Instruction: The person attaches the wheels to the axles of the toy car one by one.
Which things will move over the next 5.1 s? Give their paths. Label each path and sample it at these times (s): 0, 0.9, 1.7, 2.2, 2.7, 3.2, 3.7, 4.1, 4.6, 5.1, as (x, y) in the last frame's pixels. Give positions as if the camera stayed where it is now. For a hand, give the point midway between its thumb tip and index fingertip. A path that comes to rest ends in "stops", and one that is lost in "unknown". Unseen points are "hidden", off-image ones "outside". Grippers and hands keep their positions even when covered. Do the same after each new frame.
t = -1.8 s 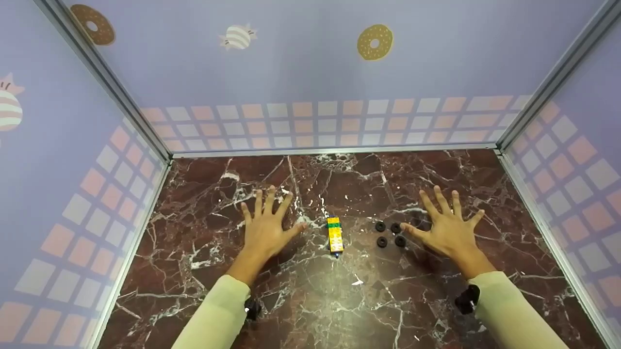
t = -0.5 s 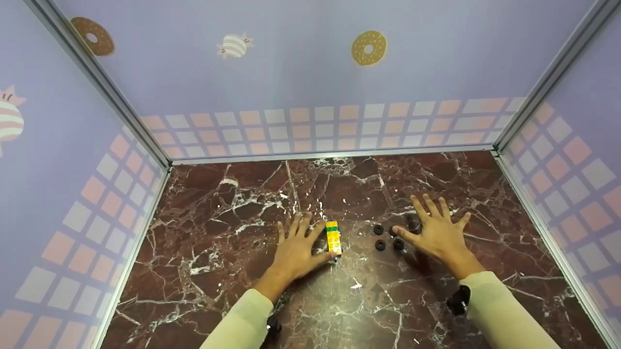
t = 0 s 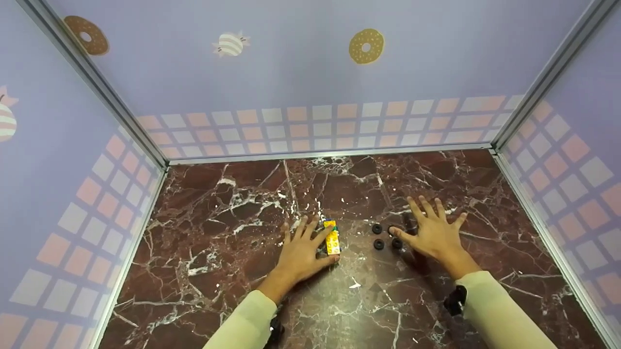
left hand: (332, 236) (335, 237) (336, 236) (335, 236) (335, 234) (333, 234) (332, 238) (328, 229) (327, 224) (327, 220)

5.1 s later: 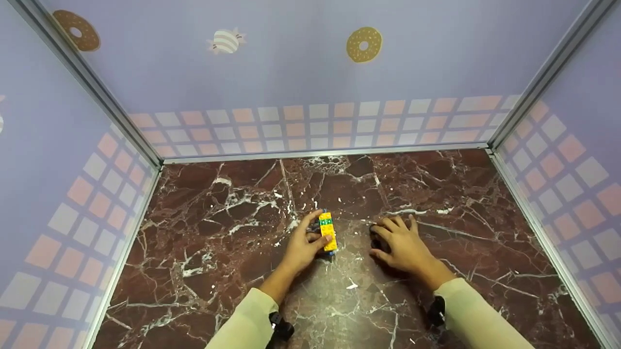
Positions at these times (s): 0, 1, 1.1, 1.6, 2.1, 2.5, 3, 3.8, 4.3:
small black toy wheel: hidden (376, 241) (376, 240) (370, 232) (359, 225) (351, 221) (345, 221) stops
right hand: (366, 235) (369, 237) (369, 236) (365, 227) (354, 221) (345, 220) (339, 218) stops

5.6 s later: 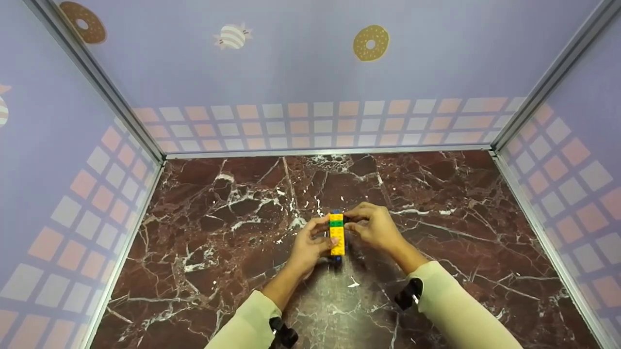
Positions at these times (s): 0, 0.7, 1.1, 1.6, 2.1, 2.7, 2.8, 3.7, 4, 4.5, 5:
small black toy wheel: (393, 229) (393, 229) (393, 229) (393, 229) (393, 229) (393, 227) (393, 227) (391, 223) (390, 222) (387, 222) (378, 222)
right hand: (340, 216) (342, 216) (342, 216) (363, 218) (378, 219) (383, 223) (384, 223) (384, 218) (383, 219) (380, 217) (371, 218)

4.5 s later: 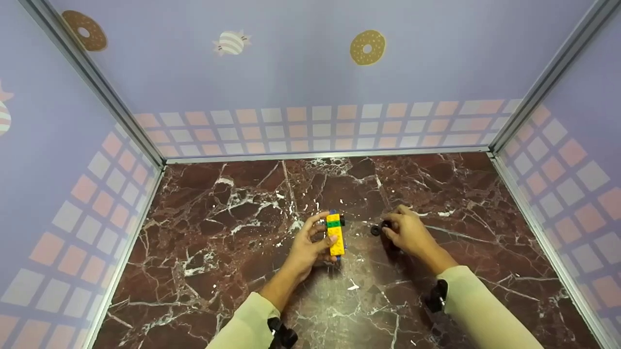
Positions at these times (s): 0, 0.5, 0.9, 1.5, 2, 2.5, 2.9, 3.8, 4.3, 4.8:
small black toy wheel: (385, 224) (376, 224) (364, 229) (350, 239) stops
right hand: (379, 220) (369, 220) (360, 225) (346, 237) stops

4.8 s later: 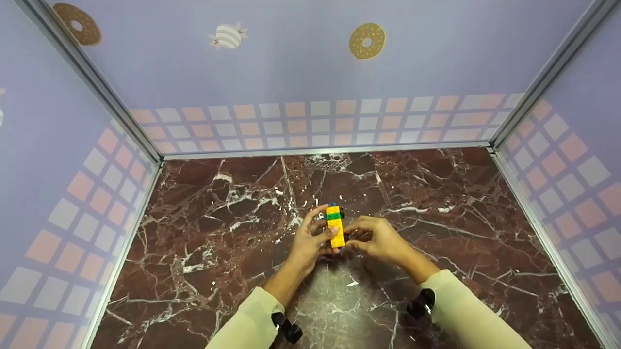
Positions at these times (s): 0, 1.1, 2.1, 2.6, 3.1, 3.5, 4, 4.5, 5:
small black toy wheel: (346, 238) (346, 237) (349, 245) (352, 247) (352, 244) (350, 243) (340, 242) (330, 239) hidden
left hand: (328, 212) (326, 213) (331, 216) (336, 221) (338, 227) (335, 225) (326, 221) (321, 217) (321, 215)
right hand: (343, 235) (342, 234) (336, 207) (334, 206) (335, 203) (336, 204) (342, 205) (345, 216) (343, 229)

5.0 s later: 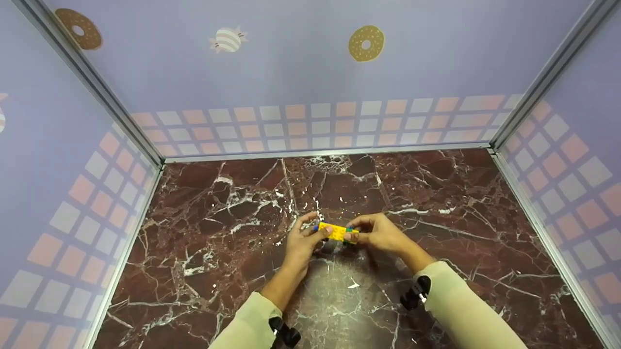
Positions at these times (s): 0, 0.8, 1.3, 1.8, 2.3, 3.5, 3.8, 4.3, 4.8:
left hand: (321, 217) (327, 215) (329, 216) (332, 217) (333, 220) (331, 226) (330, 227) stops
right hand: (343, 231) (338, 246) (337, 248) (335, 244) (336, 246) (337, 244) (344, 237) (369, 228) (379, 231)

